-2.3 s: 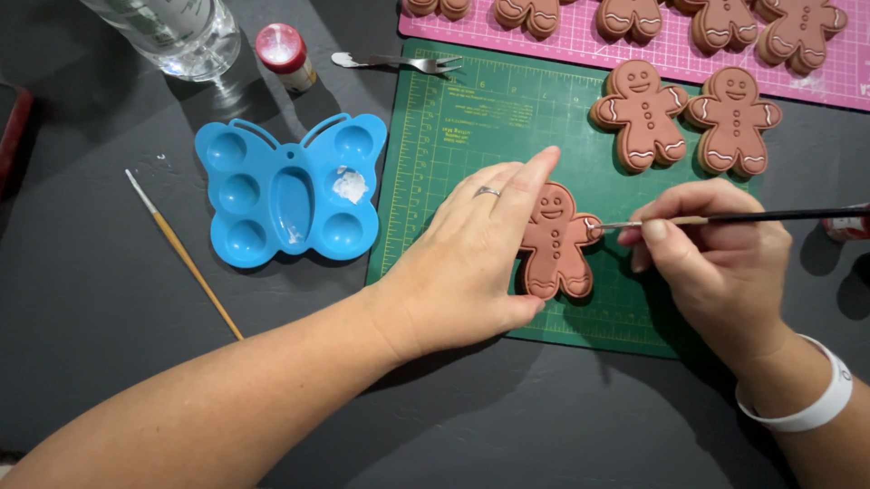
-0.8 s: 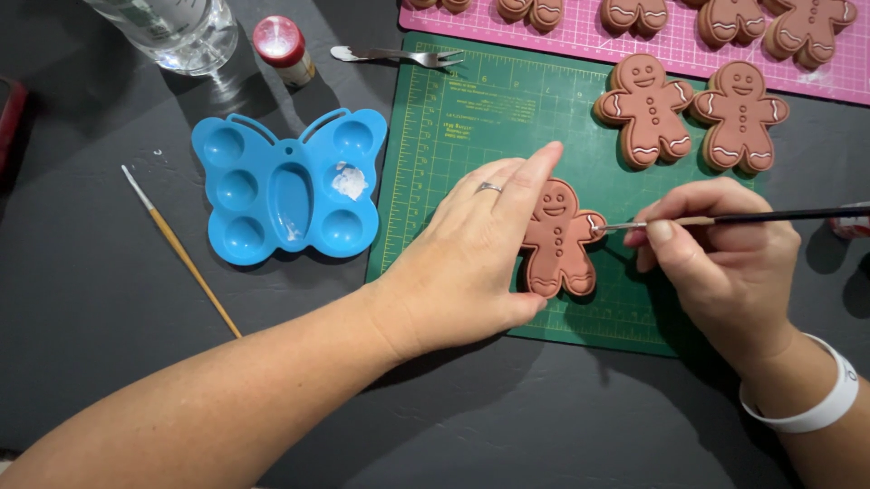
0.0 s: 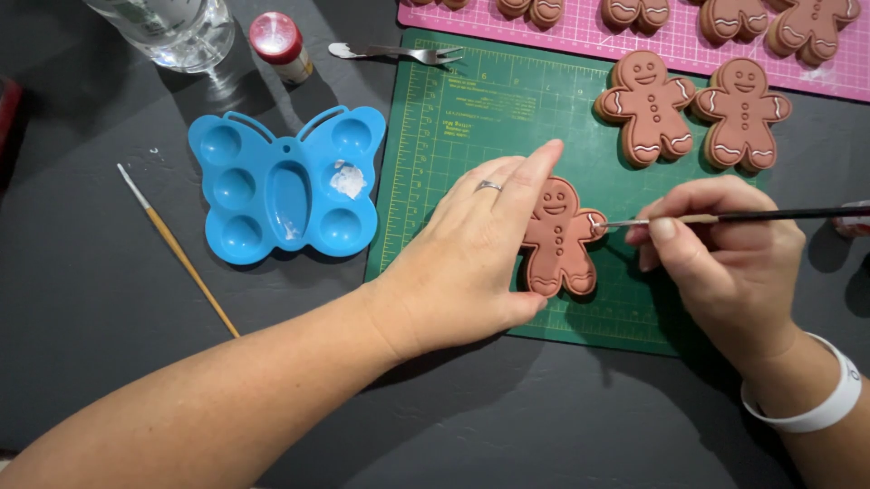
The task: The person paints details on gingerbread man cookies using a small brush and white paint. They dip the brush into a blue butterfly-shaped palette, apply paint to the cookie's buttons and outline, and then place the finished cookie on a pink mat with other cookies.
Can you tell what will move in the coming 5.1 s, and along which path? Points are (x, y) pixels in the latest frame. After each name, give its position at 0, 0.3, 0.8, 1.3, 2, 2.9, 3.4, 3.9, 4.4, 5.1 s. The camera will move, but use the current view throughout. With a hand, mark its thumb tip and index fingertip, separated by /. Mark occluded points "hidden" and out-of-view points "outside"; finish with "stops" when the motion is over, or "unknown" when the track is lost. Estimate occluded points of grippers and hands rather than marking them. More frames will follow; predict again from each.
black-handled fine paintbrush: (741, 217) (738, 219) (738, 220) (739, 220) (759, 222) (755, 209) (746, 209) (740, 209) stops
gingerbread man cookie: (559, 236) (559, 235) (559, 236) (560, 235) (563, 231) (551, 220) stops
left hand: (538, 297)/(551, 148) (536, 297)/(551, 148) (535, 293)/(551, 147) (538, 295)/(551, 146) (551, 291)/(553, 149) (539, 286)/(532, 133) (520, 264)/(522, 131) stops
right hand: (659, 212)/(657, 219) (657, 215)/(652, 219) (658, 216)/(655, 220) (660, 219)/(660, 222) (687, 212)/(677, 219) (673, 199)/(661, 203) (661, 200)/(648, 204) stops

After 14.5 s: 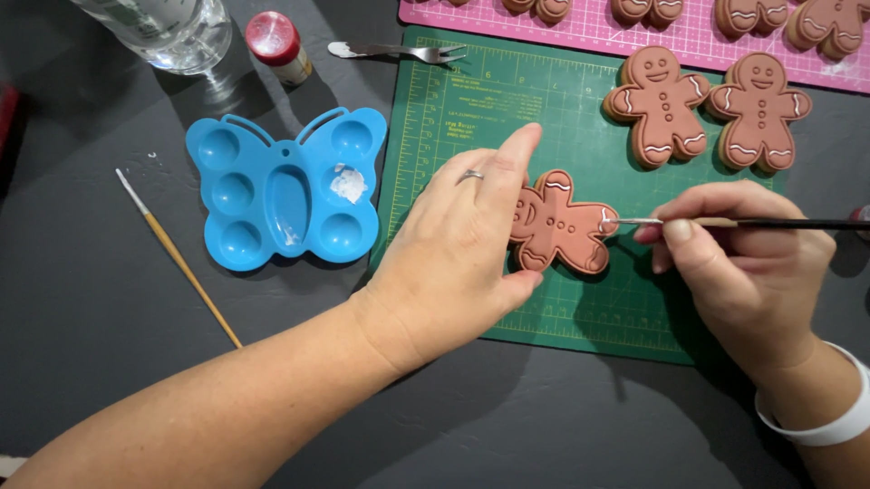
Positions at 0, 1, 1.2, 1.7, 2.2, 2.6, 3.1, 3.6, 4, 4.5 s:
black-handled fine paintbrush: (752, 223) (751, 225) (750, 226) (775, 220) (768, 222) (756, 223) stops
left hand: (533, 273)/(531, 133) (534, 274)/(531, 133) (533, 274)/(532, 132) (537, 269)/(530, 130) (546, 272)/(552, 143) stops
right hand: (673, 212)/(665, 216) (673, 216)/(664, 221) (669, 218)/(662, 222) (702, 208)/(691, 213) (687, 208)/(678, 209) (677, 210)/(673, 209) stops

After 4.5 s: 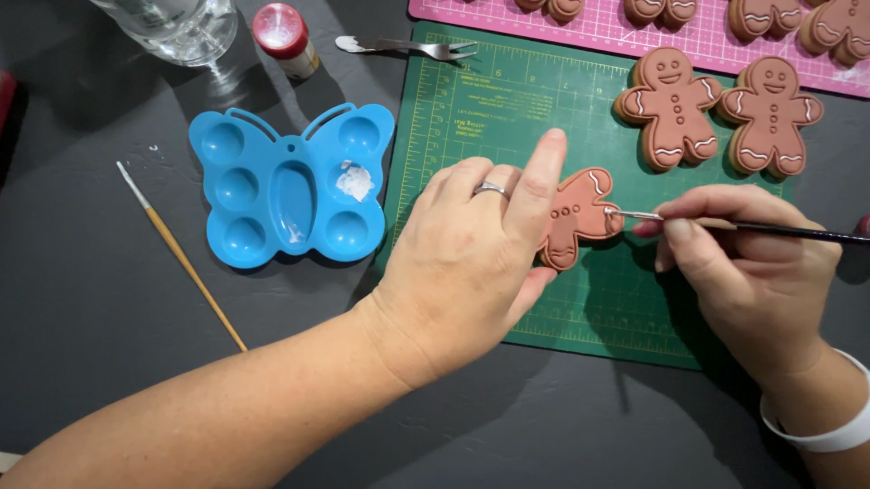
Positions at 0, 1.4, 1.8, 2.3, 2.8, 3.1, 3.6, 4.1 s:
black-handled fine paintbrush: (749, 227) (751, 232) (752, 232) (751, 234) (754, 235) (802, 222) (815, 234) (756, 245)
gingerbread man cookie: (564, 211) (564, 211) (564, 211) (564, 212) (563, 213) (570, 214) (584, 243) (568, 242)
left hand: (545, 274)/(554, 139) (546, 271)/(552, 138) (545, 274)/(554, 139) (545, 272)/(552, 139) (542, 273)/(550, 140) (537, 293)/(569, 164) (566, 329)/(569, 140) (572, 318)/(557, 139)
right hand: (675, 212)/(668, 214) (678, 220)/(671, 222) (676, 220)/(671, 223) (678, 224)/(671, 225) (683, 225)/(675, 227) (736, 207)/(728, 209) (725, 219)/(716, 215) (672, 238)/(667, 231)

